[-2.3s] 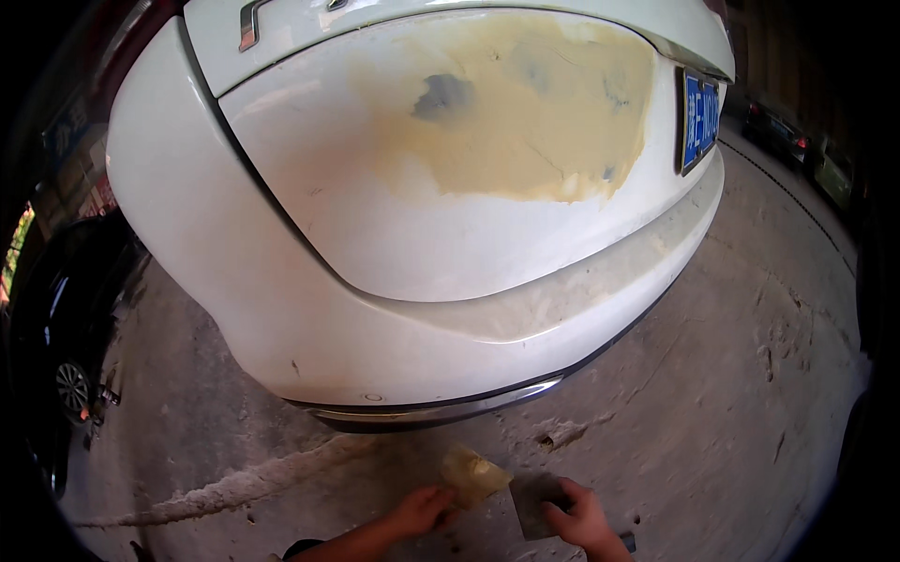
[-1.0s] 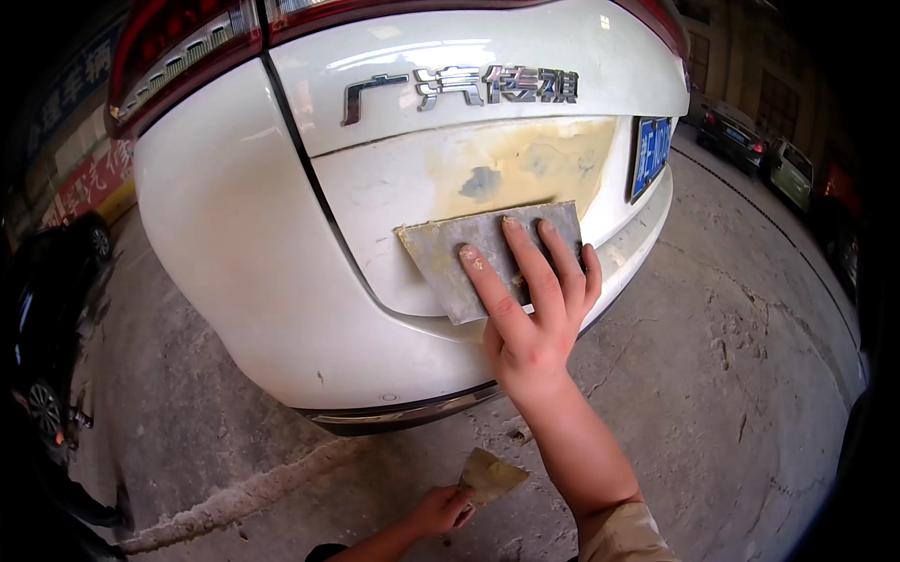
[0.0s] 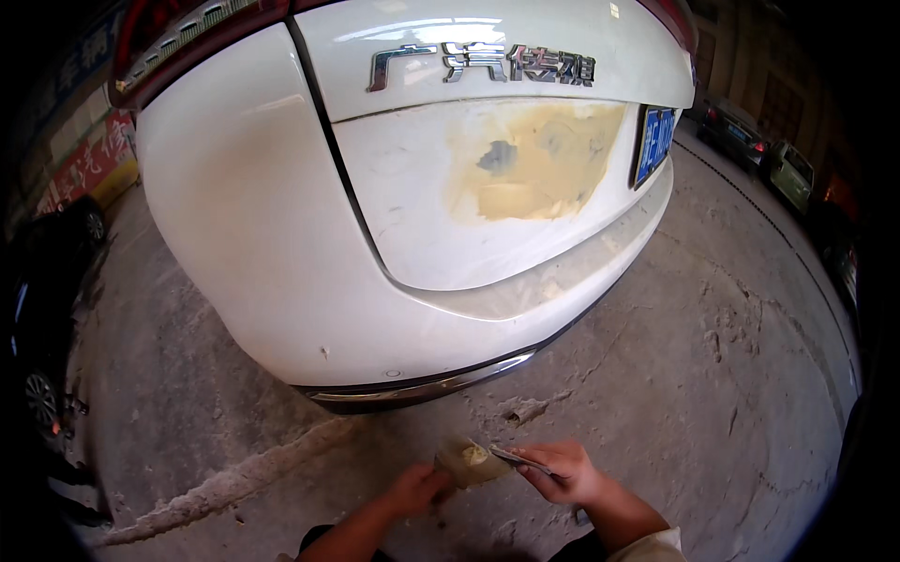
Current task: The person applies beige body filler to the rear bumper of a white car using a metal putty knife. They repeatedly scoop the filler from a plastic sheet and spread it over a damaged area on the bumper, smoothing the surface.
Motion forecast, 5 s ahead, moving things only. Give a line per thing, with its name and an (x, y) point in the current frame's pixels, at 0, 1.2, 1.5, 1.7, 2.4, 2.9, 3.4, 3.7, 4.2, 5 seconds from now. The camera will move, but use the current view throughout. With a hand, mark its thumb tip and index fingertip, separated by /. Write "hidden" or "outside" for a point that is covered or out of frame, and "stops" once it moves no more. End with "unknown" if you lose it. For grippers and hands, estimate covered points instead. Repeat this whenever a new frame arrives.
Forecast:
wide metal filler spreader: (520, 459) (485, 249) (489, 355) (510, 458) (565, 252) (552, 252) (539, 225) (528, 226) (513, 235) (501, 249)
filler-coated putty knife with handle: (468, 462) (453, 447) (447, 448) (451, 459) (438, 439) (440, 443) stops
left hand: (445, 474)/(445, 492) (433, 459)/(448, 473) (430, 460)/(444, 471) (432, 467)/(444, 478) (423, 452)/(441, 467) stops
right hand: (523, 469)/(511, 453) (494, 276)/(475, 238) (509, 373)/(491, 350) (512, 463)/(501, 447) (559, 284)/(569, 250) (548, 282)/(563, 232) (544, 276)/(550, 216) (532, 273)/(540, 214) (518, 275)/(525, 222) (503, 286)/(496, 234)

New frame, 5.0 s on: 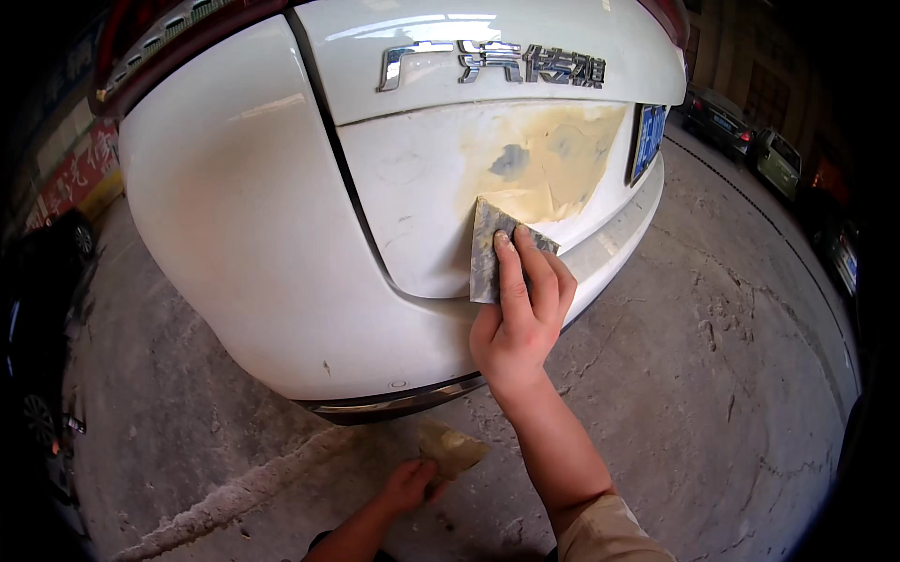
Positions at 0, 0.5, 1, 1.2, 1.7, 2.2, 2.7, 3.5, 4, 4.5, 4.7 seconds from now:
wide metal filler spreader: (506, 253) (490, 280) (542, 462) (545, 474) (537, 455) (602, 338) (539, 239) (525, 479) (536, 253) (575, 318) (587, 387)
filler-coated putty knife with handle: (450, 451) (455, 451) (477, 457) (479, 463) (459, 461) (462, 457) (466, 466) (447, 463) (451, 454) (455, 455) (469, 463)
left hand: (432, 461)/(450, 474) (438, 461)/(454, 475) (457, 470)/(465, 480) (456, 471)/(464, 484) (443, 471)/(454, 487) (449, 470)/(457, 490) (448, 476)/(460, 492) (432, 473)/(450, 484) (438, 470)/(451, 481) (439, 468)/(455, 479) (450, 477)/(465, 488)
right hand: (509, 290)/(502, 238) (510, 307)/(495, 270) (542, 466)/(531, 447) (548, 477)/(532, 460) (538, 474)/(533, 451) (598, 362)/(602, 331) (551, 278)/(539, 232) (535, 483)/(510, 470) (541, 284)/(533, 239) (572, 340)/(572, 314) (591, 404)/(588, 388)

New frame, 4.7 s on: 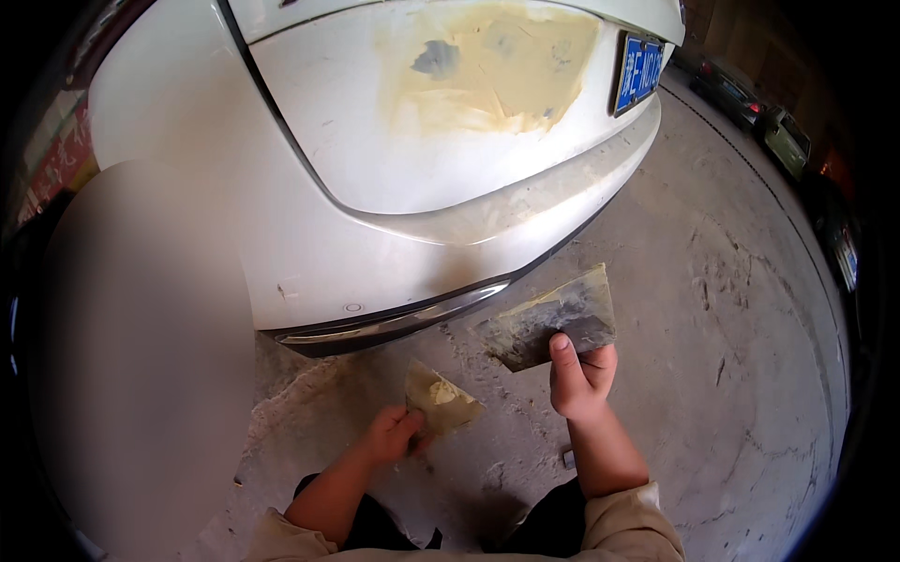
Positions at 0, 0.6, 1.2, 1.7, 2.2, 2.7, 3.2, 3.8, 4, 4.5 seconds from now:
wide metal filler spreader: (554, 322) (498, 428) (526, 349) (617, 309) (638, 224) (564, 142) (558, 138) (676, 235) (678, 277) (667, 315)
filler-coated putty knife with handle: (439, 400) (450, 411) (406, 357) (602, 304) (576, 378) (573, 371) (576, 373) (623, 338) (618, 286) (619, 289)
left hand: (419, 414)/(434, 427) (432, 423)/(441, 436) (403, 371)/(424, 365) (574, 299)/(540, 310) (552, 364)/(527, 356) (539, 362)/(520, 360) (543, 367)/(522, 365) (592, 333)/(567, 336) (595, 295)/(577, 308) (593, 297)/(573, 304)
right hand: (558, 340)/(555, 322) (514, 433)/(492, 414) (541, 367)/(535, 339) (611, 316)/(619, 300) (624, 238)/(628, 223) (560, 163)/(552, 146) (560, 160)/(548, 142) (660, 244)/(678, 224) (668, 291)/(687, 264) (655, 315)/(666, 289)

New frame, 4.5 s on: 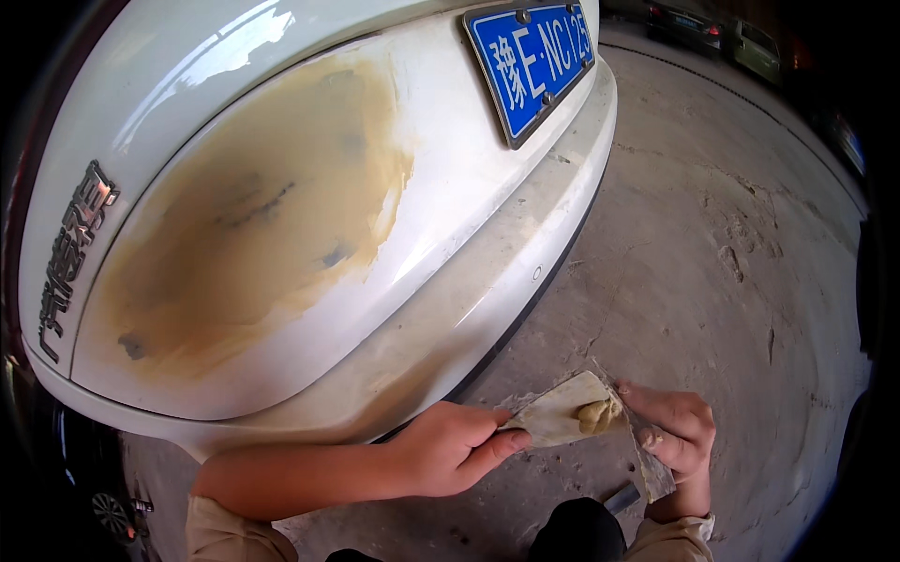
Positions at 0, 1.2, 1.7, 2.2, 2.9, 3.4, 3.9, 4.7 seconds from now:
wide metal filler spreader: (640, 443) (447, 240) (700, 437) (636, 286) (464, 153) (631, 353) (555, 431) hidden
filler-coated putty knife with handle: (570, 413) (596, 489) (583, 431) (572, 461) (565, 463) (586, 444) (601, 415) hidden
left hand: (521, 444)/(503, 447) (532, 500)/(534, 486) (529, 463)/(525, 457) (525, 473)/(516, 465) (517, 475)/(531, 463) (529, 464)/(536, 451) (538, 442)/(547, 428) unknown
right hand: (630, 434)/(633, 414) (452, 270)/(424, 252) (650, 439)/(681, 410) (637, 308)/(649, 269) (474, 159)/(477, 118) (641, 381)/(649, 365) (569, 416)/(587, 390) unknown

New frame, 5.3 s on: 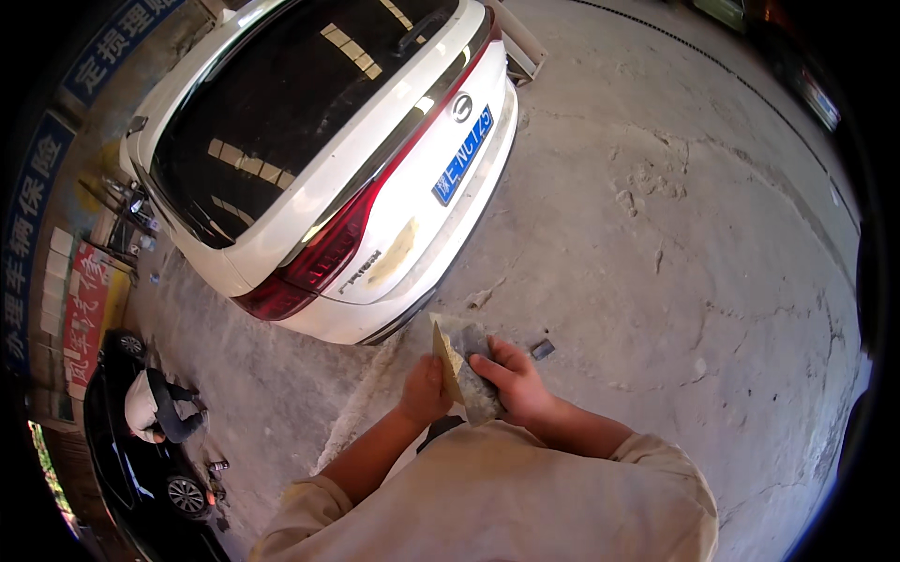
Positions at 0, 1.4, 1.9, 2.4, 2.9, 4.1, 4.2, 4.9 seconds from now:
wide metal filler spreader: (474, 365) (543, 357) (586, 339) (571, 358) (524, 361) (565, 367) (563, 366) (521, 368)
filler-coated putty knife with handle: (447, 362) (506, 358) (528, 310) (520, 310) (496, 335) (498, 361) stops
left hand: (461, 380)/(453, 354) (489, 387)/(501, 394) (525, 346)/(531, 347) (518, 348)/(517, 358) (495, 380)/(498, 380) (481, 398)/(474, 410) (481, 399)/(475, 411) (486, 388)/(490, 353)
right hand: (476, 357)/(463, 346) (570, 368)/(553, 357) (602, 364)/(600, 347) (584, 374)/(581, 362) (548, 380)/(531, 367) (565, 365)/(555, 360) (563, 364)/(555, 360) (532, 364)/(516, 356)

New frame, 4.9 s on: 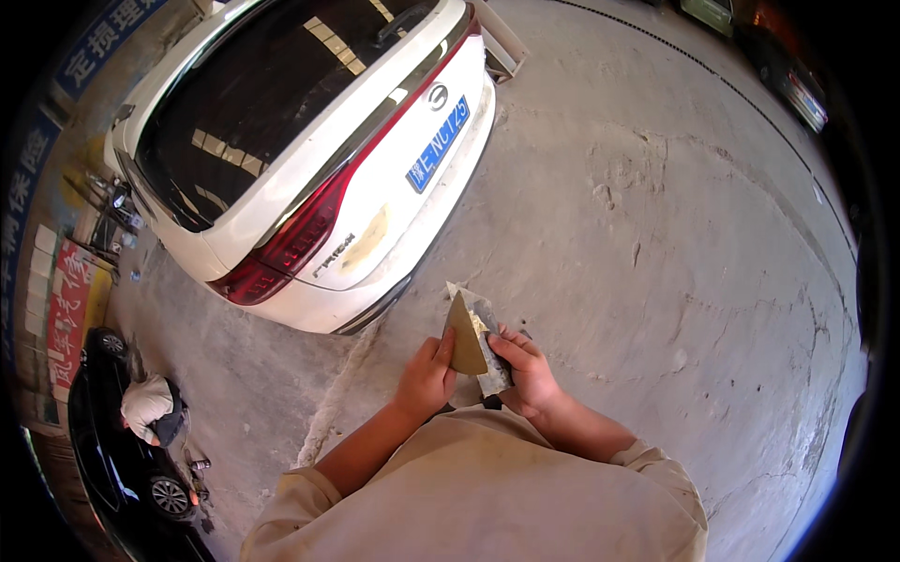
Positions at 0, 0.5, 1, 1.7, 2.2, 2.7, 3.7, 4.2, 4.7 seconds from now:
wide metal filler spreader: (484, 341) (491, 373) (496, 429) (564, 506) (659, 409) (716, 377) (658, 334) (508, 444) (502, 410)
filler-coated putty knife with handle: (464, 339) (465, 383) (460, 424) (517, 517) (626, 455) (702, 341) outside outside outside
left hand: (451, 365)/(452, 327) (446, 404)/(453, 371) (438, 441)/(449, 420) (512, 541)/(522, 541) (619, 484)/(631, 475) (700, 382)/(698, 378) (533, 560)/(540, 561) outside outside/(500, 560)
right hand: (495, 336)/(478, 329) (499, 369)/(482, 362) (501, 421)/(482, 411) (581, 507)/(570, 511) (674, 412)/(666, 404) (726, 383)/(725, 377) (668, 341)/(665, 336) (520, 435)/(502, 431) (510, 408)/(500, 400)

